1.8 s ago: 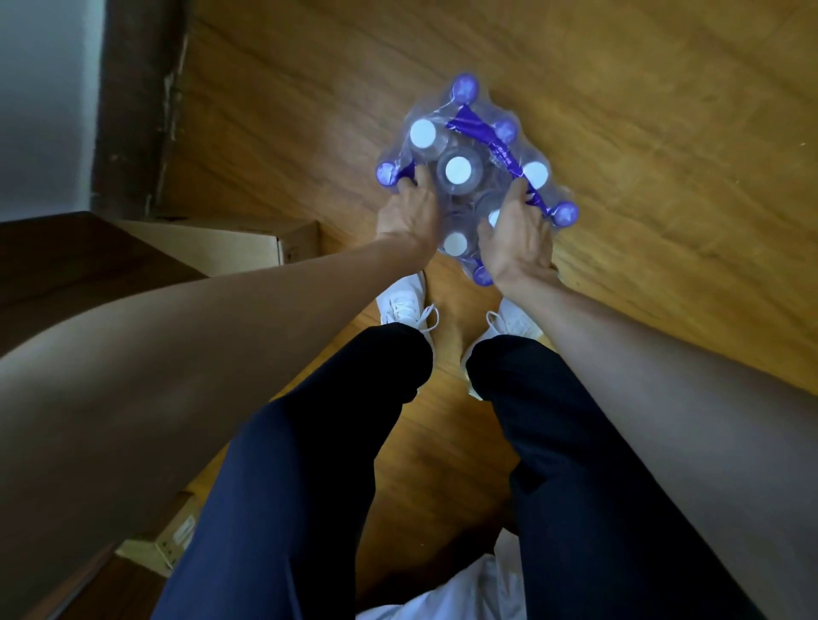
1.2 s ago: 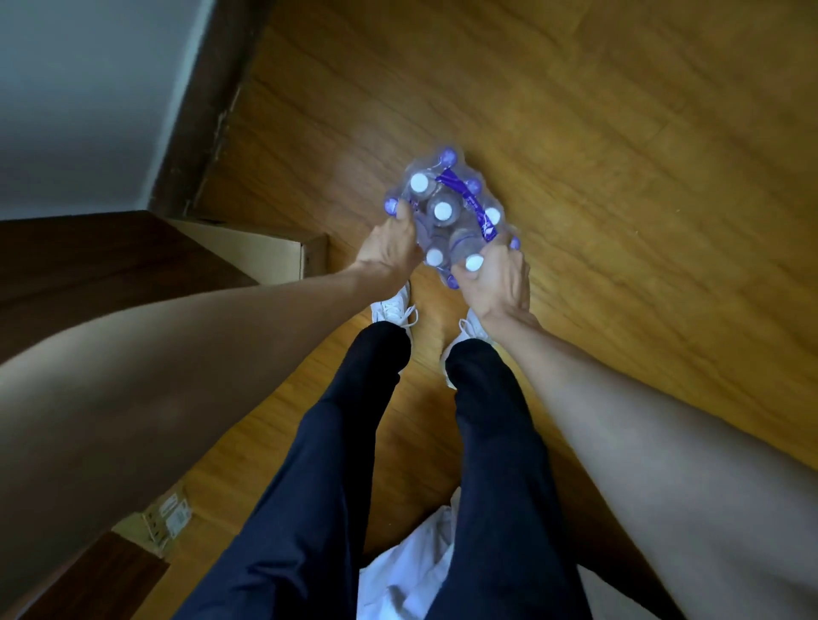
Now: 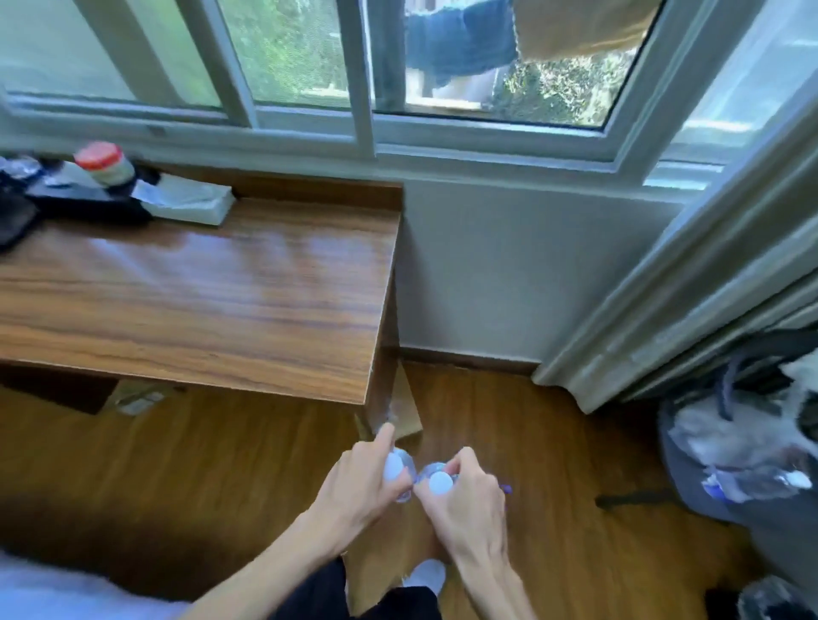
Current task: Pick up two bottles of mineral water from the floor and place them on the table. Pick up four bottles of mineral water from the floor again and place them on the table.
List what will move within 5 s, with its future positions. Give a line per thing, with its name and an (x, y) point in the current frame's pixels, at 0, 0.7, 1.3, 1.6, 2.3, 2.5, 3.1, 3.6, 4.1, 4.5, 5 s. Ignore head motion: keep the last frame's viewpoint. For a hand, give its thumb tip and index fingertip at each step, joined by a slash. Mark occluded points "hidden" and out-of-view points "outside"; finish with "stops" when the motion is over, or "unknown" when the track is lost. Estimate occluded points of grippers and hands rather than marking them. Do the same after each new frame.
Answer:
water bottle with white cap and blue label: (397, 473) (124, 405) outside outside outside outside (20, 212) (26, 211) stops
water bottle with white cap and blue label: (436, 482) (164, 398) outside outside outside (13, 210) (39, 209) (43, 208) stops
left hand: (417, 468)/(400, 447) (96, 376)/(64, 377) outside outside outside outside outside outside outside (16, 196)/(48, 164) (158, 328)/(195, 304)
right hand: (417, 477)/(444, 474) (116, 377)/(146, 369) outside outside outside outside outside outside outside (50, 212)/(98, 201) (180, 383)/(227, 379)

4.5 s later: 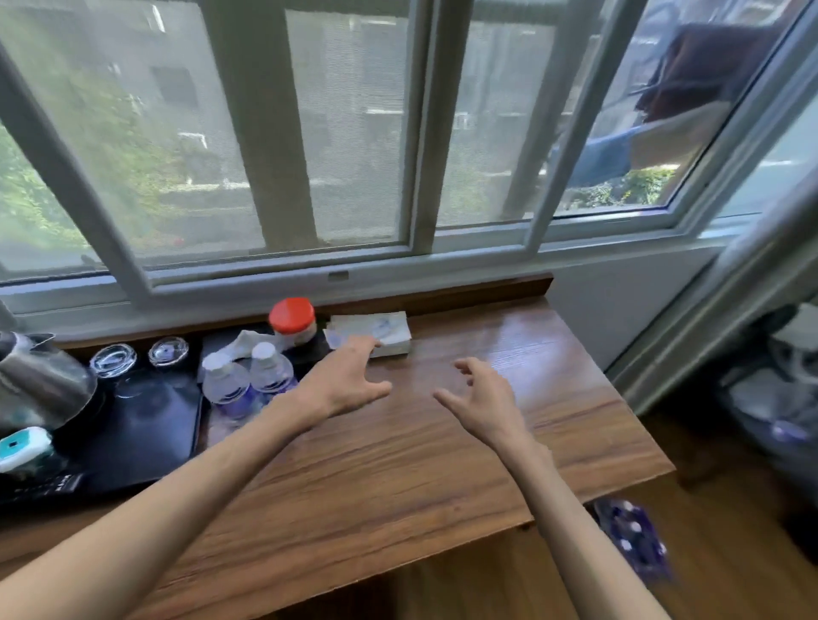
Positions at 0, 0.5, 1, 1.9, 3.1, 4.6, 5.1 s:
water bottle with white cap and blue label: hidden hidden (635, 534) (635, 534) (634, 526) outside outside
water bottle with white cap and blue label: hidden hidden hidden (779, 512) (636, 552) outside outside
left hand: (392, 383)/(383, 340) (549, 471)/(537, 435) (668, 489)/(657, 463) (763, 495)/(735, 478) (640, 527)/(635, 517) outside outside/(800, 469)
right hand: (435, 389)/(456, 363) (614, 516)/(621, 495) (706, 535)/(709, 524) (795, 523)/(790, 522) (626, 537)/(628, 540) outside outside

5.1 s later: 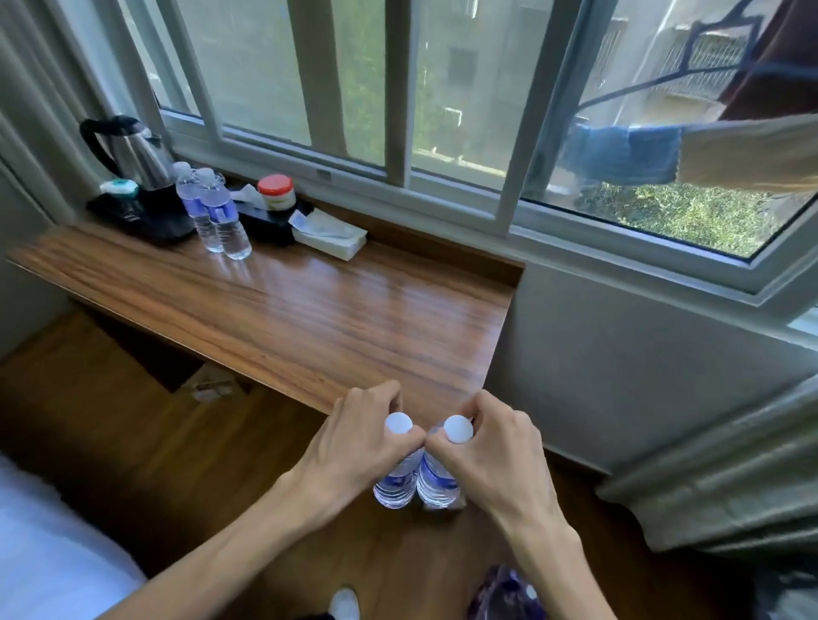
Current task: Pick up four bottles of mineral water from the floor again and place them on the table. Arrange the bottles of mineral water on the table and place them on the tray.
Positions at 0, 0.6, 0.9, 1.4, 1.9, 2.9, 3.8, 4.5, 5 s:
water bottle with white cap and blue label: (397, 465) (205, 309) (167, 249) (133, 198) (122, 178) (135, 182) (168, 213) (149, 213) (115, 151)
water bottle with white cap and blue label: (442, 465) (259, 316) (217, 265) (176, 217) (157, 197) (155, 190) (192, 221) (173, 222) (144, 167)
left hand: (421, 426)/(388, 419) (238, 288)/(211, 288) (200, 234)/(179, 235) (164, 193)/(146, 192) (152, 175)/(143, 178) (163, 179)/(155, 174) (166, 237)/(182, 216) (160, 230)/(162, 217) (124, 173)/(123, 155)
right hand: (434, 430)/(463, 431) (250, 293)/(279, 292) (209, 242)/(236, 248) (173, 202)/(196, 208) (159, 183)/(181, 192) (163, 177)/(180, 188) (175, 238)/(212, 228) (164, 236)/(188, 225) (131, 180)/(158, 174)

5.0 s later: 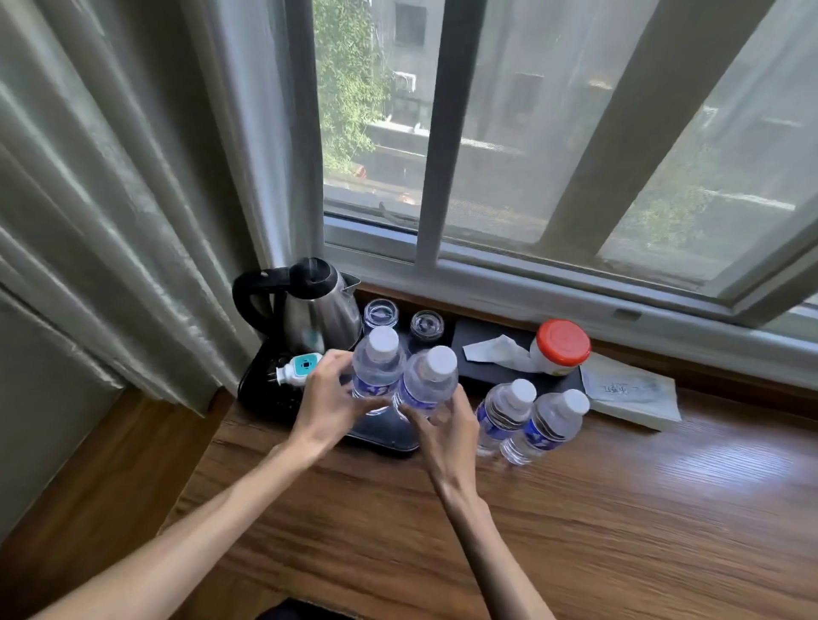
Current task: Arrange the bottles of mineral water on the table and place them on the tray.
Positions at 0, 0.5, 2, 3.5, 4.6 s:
water bottle with white cap and blue label: (501, 415) (501, 415) (500, 416) (367, 366) (365, 365)
water bottle with white cap and blue label: (546, 427) (546, 427) (546, 425) (403, 381) (407, 377)
water bottle with white cap and blue label: (377, 367) (375, 339) (379, 326) stops
water bottle with white cap and blue label: (426, 384) (413, 348) (419, 337) stops
left hand: (397, 402)/(377, 362) (390, 372)/(377, 352) (521, 458)/(496, 408) (378, 395)/(356, 370) (386, 395)/(356, 368)
right hand: (399, 405)/(427, 377) (390, 366)/(414, 354) (519, 447)/(576, 424) (376, 397)/(403, 377) (380, 397)/(413, 375)

